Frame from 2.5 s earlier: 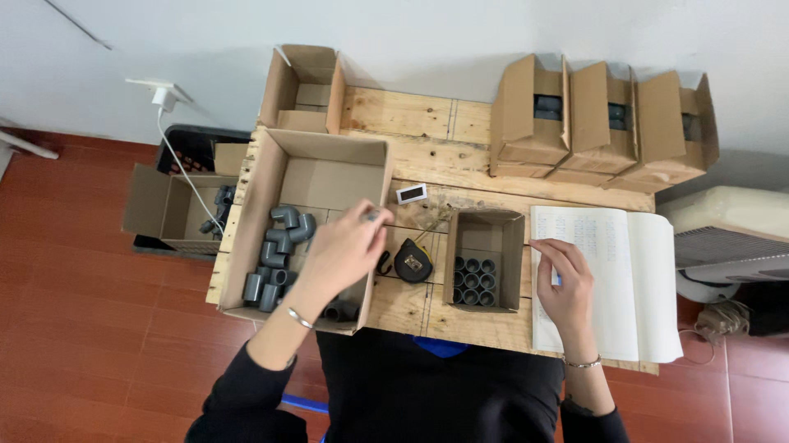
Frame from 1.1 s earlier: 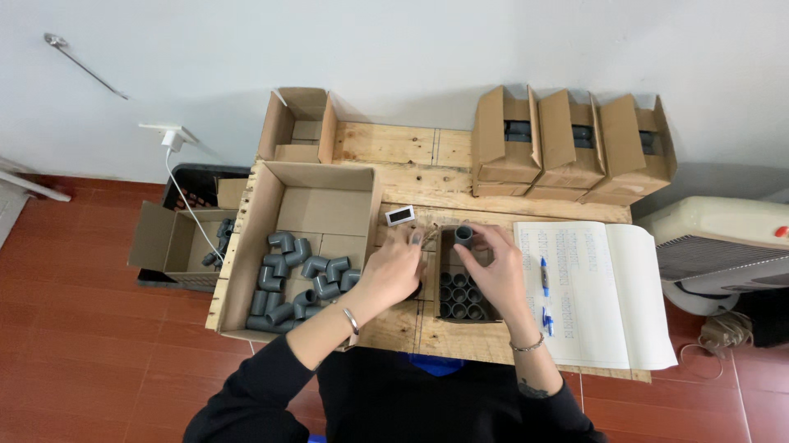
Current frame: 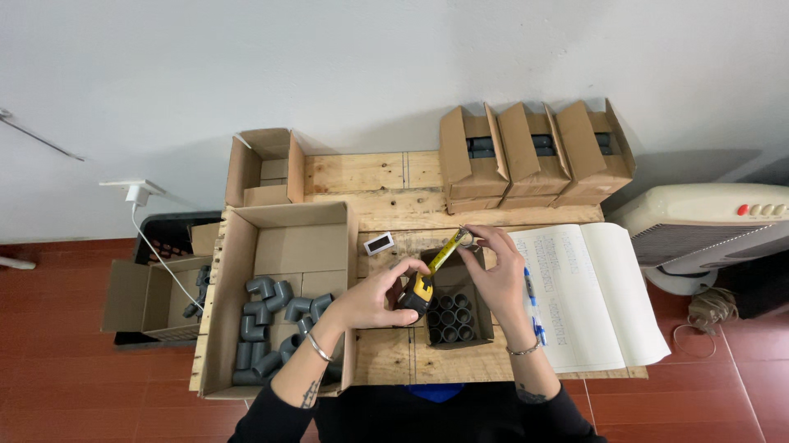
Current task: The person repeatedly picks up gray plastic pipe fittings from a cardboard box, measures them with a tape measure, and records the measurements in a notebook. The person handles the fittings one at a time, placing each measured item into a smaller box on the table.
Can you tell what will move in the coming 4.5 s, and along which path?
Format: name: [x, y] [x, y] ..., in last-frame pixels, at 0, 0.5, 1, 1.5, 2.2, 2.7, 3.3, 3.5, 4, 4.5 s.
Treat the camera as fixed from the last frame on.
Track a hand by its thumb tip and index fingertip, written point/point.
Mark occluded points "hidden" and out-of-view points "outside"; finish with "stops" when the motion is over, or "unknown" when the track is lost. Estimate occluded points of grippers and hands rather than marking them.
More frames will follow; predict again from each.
right hand: [459, 249]/[467, 226] [458, 250]/[466, 230] [458, 252]/[466, 233] [458, 252]/[467, 233] [464, 253]/[475, 226] [462, 252]/[470, 227] [462, 252]/[471, 227] [462, 251]/[471, 226] [462, 251]/[471, 227] [485, 245]/[472, 232]

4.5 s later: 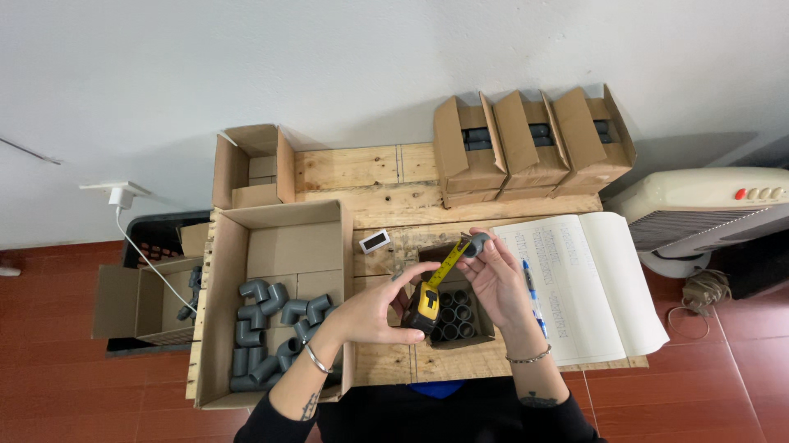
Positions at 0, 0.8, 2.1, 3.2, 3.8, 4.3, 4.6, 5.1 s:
black and yellow tape measure: [423, 309] [424, 309] [426, 310] [427, 308] [427, 308] [427, 309] [413, 283] [397, 302]
gray straight pipe fitting: [476, 244] [475, 246] [467, 242] [464, 243] [465, 242] [465, 242] [471, 240] [459, 251]
left hand: [421, 341]/[436, 264] [424, 345]/[437, 268] [427, 344]/[437, 267] [430, 342]/[437, 264] [431, 342]/[437, 264] [430, 342]/[437, 265] [425, 312]/[419, 241] [414, 324]/[400, 288]
right hand: [487, 244]/[473, 230] [485, 250]/[471, 237] [471, 252]/[473, 232] [460, 256]/[472, 234] [461, 256]/[474, 234] [462, 255]/[474, 234] [476, 249]/[475, 230] [468, 254]/[463, 234]

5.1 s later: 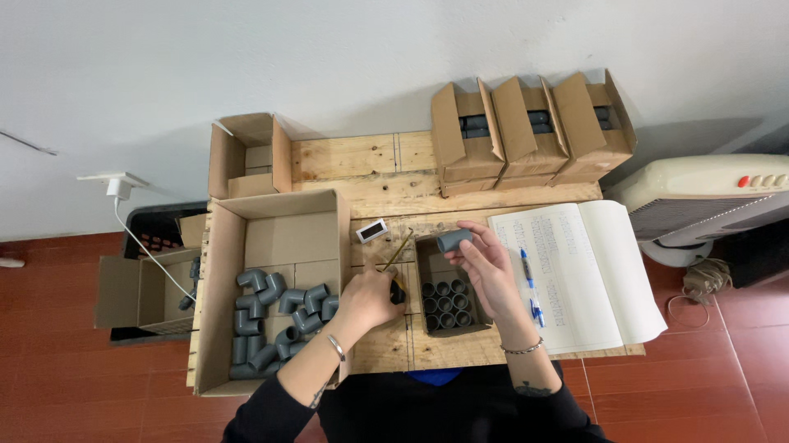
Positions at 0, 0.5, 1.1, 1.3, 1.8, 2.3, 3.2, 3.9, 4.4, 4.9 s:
blue ballpoint pen: [531, 287] [531, 287] [531, 287] [531, 287] [545, 299] [584, 329] [577, 335] [565, 321] [534, 289] [532, 292]
gray straight pipe fitting: [455, 240] [437, 262] [428, 278] stops
left hand: [411, 313]/[397, 278] [405, 263]/[414, 234] [419, 272]/[421, 243] [418, 271]/[421, 243] [418, 272]/[421, 243] [418, 272]/[422, 242] [418, 271]/[422, 242] [418, 272]/[422, 242] [417, 271]/[422, 243] [375, 264]/[376, 246]
right hand: [465, 243]/[460, 223] [436, 269]/[427, 252] [457, 262]/[434, 249] [523, 256]/[518, 245] [554, 285]/[535, 275] [551, 327]/[549, 318] [541, 330]/[541, 327] [545, 304]/[540, 296] [545, 276]/[524, 271] [532, 273]/[509, 267]

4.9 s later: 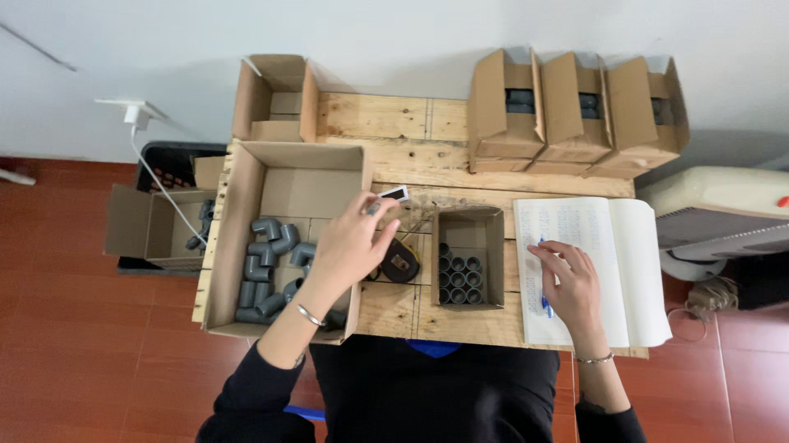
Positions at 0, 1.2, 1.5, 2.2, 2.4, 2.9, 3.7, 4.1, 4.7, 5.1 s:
black and yellow tape measure: [399, 262] [399, 262] [399, 262] [416, 238] [428, 240] [433, 257] [433, 257] [432, 256] [434, 257] [440, 261]
gray straight pipe fitting: hidden [316, 231] [436, 239] [483, 213] [489, 205] stops
left hand: [396, 226]/[400, 208] [314, 254]/[314, 254] [429, 246]/[429, 235] [432, 261]/[418, 217] [436, 264]/[437, 216] [436, 284]/[448, 220] [436, 285]/[449, 224] [436, 285]/[449, 224] [439, 288]/[451, 220] [442, 297]/[454, 224]
right hand: [550, 259]/[528, 250] [463, 253]/[450, 244] [432, 253]/[433, 227] [475, 224]/[484, 200] [480, 215]/[494, 193] [484, 211]/[498, 193] [483, 214]/[495, 195] [481, 214]/[496, 193] [484, 213]/[507, 183] [481, 213]/[497, 184]

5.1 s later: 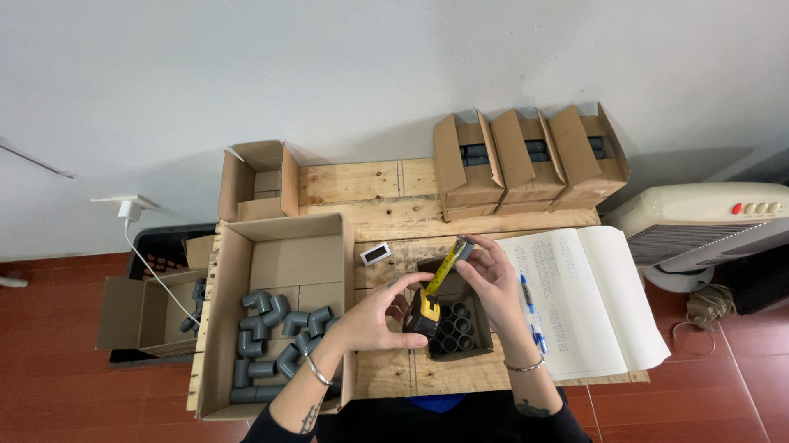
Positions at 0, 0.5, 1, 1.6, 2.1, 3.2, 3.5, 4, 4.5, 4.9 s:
right hand: [455, 263]/[466, 233] [457, 263]/[467, 236] [457, 263]/[467, 236] [457, 265]/[467, 237] [476, 259]/[464, 241] [482, 257]/[465, 244] [482, 257]/[464, 244] [479, 258]/[466, 244] [466, 260]/[477, 241] [460, 263]/[474, 243]

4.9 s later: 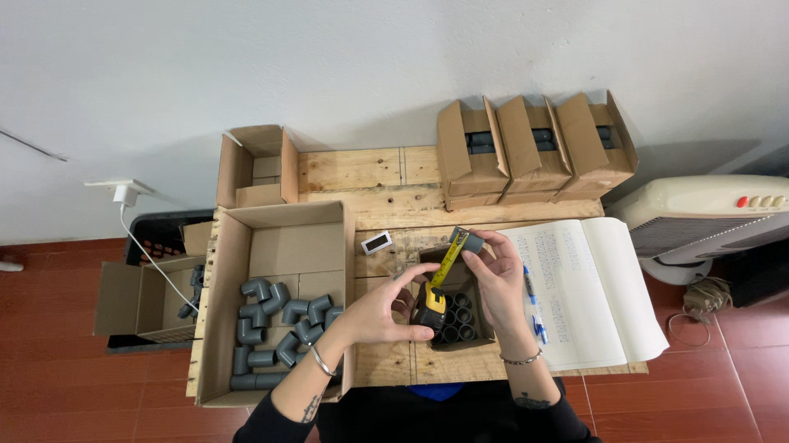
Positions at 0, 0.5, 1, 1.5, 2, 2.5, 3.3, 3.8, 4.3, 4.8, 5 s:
black and yellow tape measure: [430, 308] [429, 308] [429, 307] [429, 307] [429, 306] [403, 271] hidden hidden hidden hidden hidden
gray straight pipe fitting: [467, 240] [467, 240] [467, 241] [467, 239] [468, 240] [474, 241] [439, 268] [444, 284] stops
left hand: [433, 344]/[436, 269] [434, 342]/[437, 264] [433, 340]/[436, 263] [434, 339]/[437, 263] [435, 339]/[437, 264] [417, 296]/[406, 244] [405, 297]/[400, 262] [413, 286]/[422, 263] stops
right hand: [463, 253]/[477, 233] [463, 253]/[478, 235] [463, 253]/[479, 234] [463, 254]/[479, 234] [463, 253]/[478, 234] [483, 247]/[484, 229] [450, 279]/[443, 257] [448, 290]/[445, 280] [502, 263]/[487, 252] [533, 289]/[522, 275] [560, 303]/[548, 288]

